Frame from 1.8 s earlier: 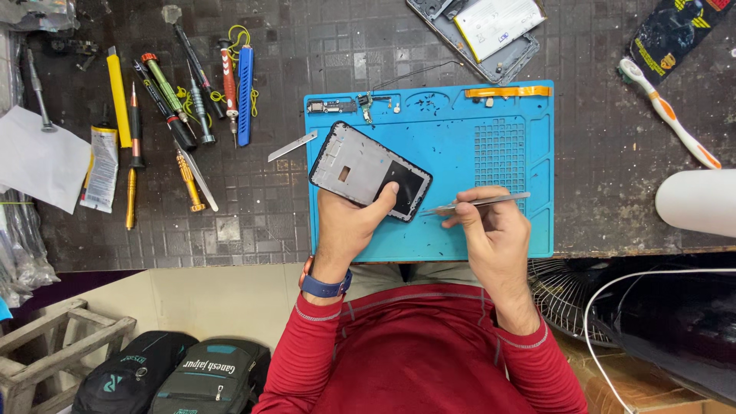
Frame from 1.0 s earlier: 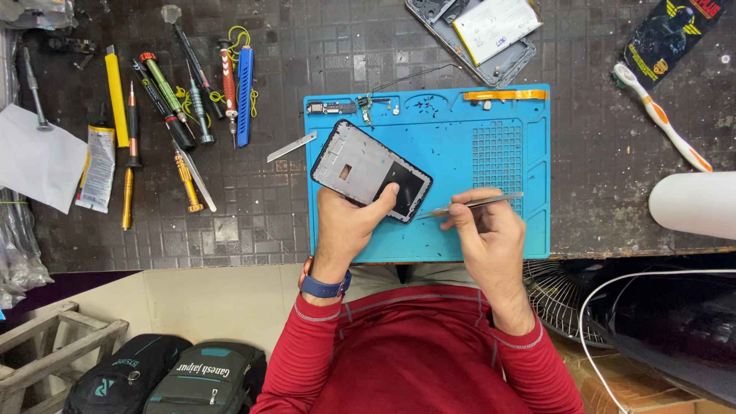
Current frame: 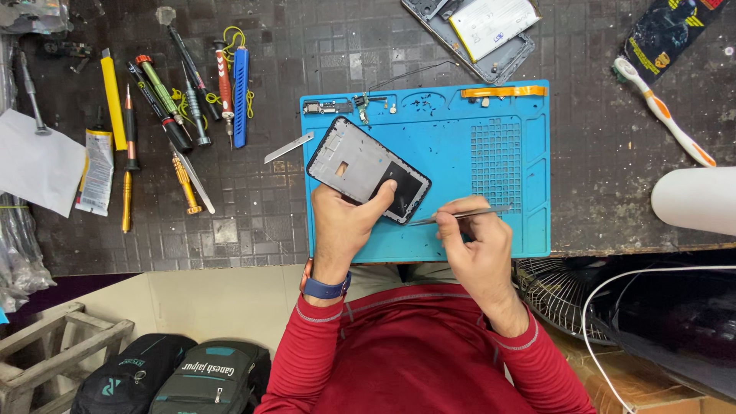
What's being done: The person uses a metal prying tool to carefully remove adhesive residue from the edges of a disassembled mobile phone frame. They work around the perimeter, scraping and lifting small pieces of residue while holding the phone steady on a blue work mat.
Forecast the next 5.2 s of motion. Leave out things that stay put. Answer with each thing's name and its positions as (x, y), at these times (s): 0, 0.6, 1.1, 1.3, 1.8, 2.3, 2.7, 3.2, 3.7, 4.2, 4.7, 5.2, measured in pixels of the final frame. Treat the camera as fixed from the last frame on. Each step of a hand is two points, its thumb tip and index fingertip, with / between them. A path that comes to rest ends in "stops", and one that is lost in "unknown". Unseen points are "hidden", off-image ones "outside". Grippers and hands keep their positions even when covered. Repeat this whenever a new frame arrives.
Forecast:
metal tweezers prying tool: (458, 215) (462, 207) (461, 208) (457, 206) (461, 205) (463, 205) (462, 206) (457, 200) (442, 202) (466, 207) (411, 231) (394, 232)
right hand: (441, 213)/(445, 212) (445, 207)/(447, 208) (444, 206)/(442, 207) (442, 205)/(440, 206) (448, 200)/(447, 202) (448, 201)/(449, 204) (447, 201)/(447, 207) (440, 196)/(441, 205) (428, 201)/(428, 207) (464, 199)/(451, 214) (410, 236)/(413, 225) (408, 241)/(418, 235)

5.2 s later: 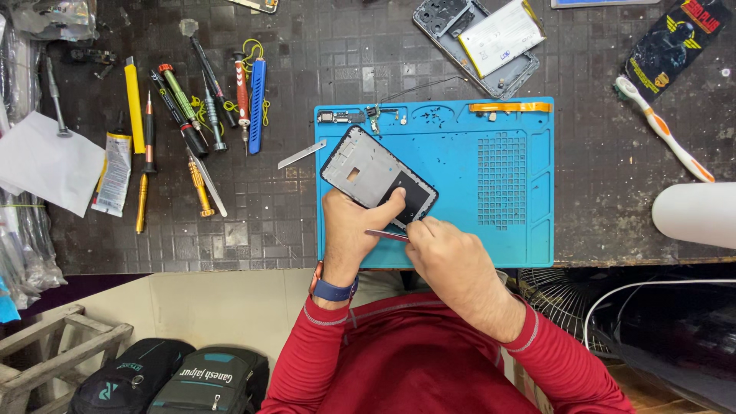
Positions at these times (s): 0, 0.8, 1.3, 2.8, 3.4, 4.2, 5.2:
disassembled phone frame: (379, 179) (379, 178) (379, 177) (379, 175) (381, 176) (380, 174) (396, 190)
metal tweezers prying tool: (398, 237) (435, 226) (414, 240) (418, 236) (421, 235) (420, 242) (473, 215)
right hand: (412, 246)/(421, 241) (433, 234)/(437, 225) (420, 243)/(419, 228) (421, 237)/(421, 227) (425, 238)/(421, 228) (421, 245)/(418, 229) (454, 213)/(463, 197)

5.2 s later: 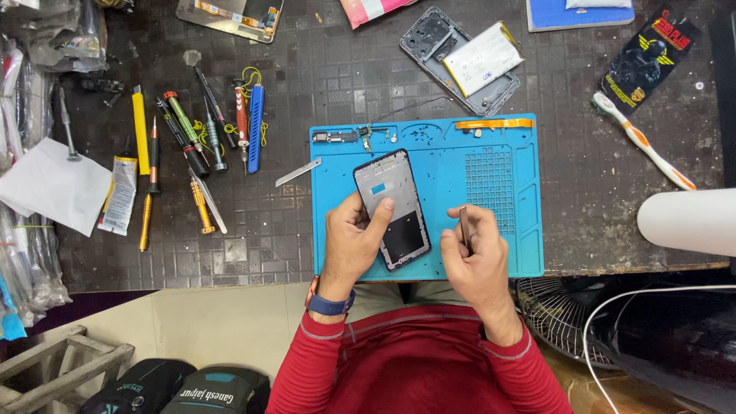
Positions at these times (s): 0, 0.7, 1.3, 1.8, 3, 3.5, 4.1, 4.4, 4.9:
disassembled phone frame: (392, 209) (392, 216) (393, 225) (397, 223) (419, 229) (401, 222) (392, 198) (393, 202) (396, 206)
metal tweezers prying tool: (466, 231) (445, 239) (444, 241) (472, 223) (459, 169) (473, 148) (474, 165) (468, 170) (462, 166)
left hand: (389, 202)/(391, 199) (390, 208)/(389, 199) (370, 201)/(362, 186) (361, 208)/(343, 190) (394, 215)/(411, 195) (388, 214)/(403, 206) (398, 192)/(418, 181) (414, 193)/(416, 180) (413, 195)/(422, 181)
right hand: (448, 230)/(455, 214) (434, 238)/(440, 226) (436, 241)/(440, 230) (449, 239)/(452, 213) (464, 191)/(442, 186) (470, 159)/(453, 171) (472, 179)/(458, 172) (468, 189)/(461, 175) (458, 186)/(454, 174)

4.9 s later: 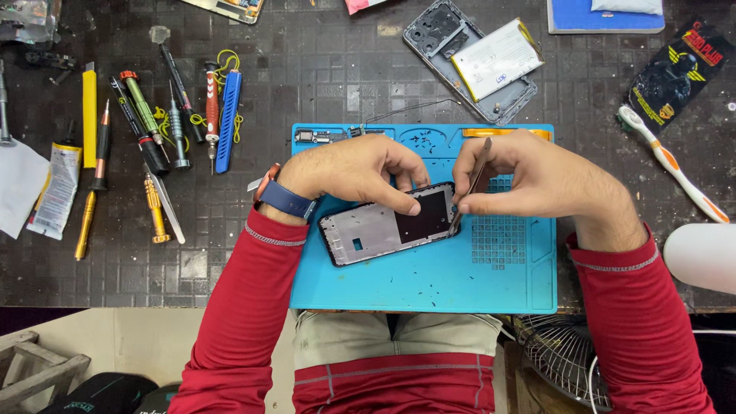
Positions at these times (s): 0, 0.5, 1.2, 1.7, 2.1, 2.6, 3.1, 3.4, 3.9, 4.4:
metal tweezers prying tool: (471, 184) (468, 181) (466, 180) (468, 175) (471, 172) (471, 172) (469, 181) (470, 183) (464, 182) (498, 125)
left hand: (412, 214)/(422, 197) (410, 213)/(421, 196) (410, 214)/(420, 195) (410, 209)/(419, 192) (413, 207)/(417, 199) (414, 209)/(419, 200) (412, 211)/(406, 201) (412, 212)/(410, 199) (412, 212)/(405, 202) (409, 209)/(437, 195)
right hand: (465, 208)/(461, 193) (463, 203)/(457, 184) (466, 209)/(456, 188) (466, 200)/(458, 180) (469, 196)/(459, 180) (469, 203)/(458, 178) (464, 205)/(462, 197) (463, 209)/(461, 200) (457, 210)/(455, 202) (488, 151)/(475, 135)

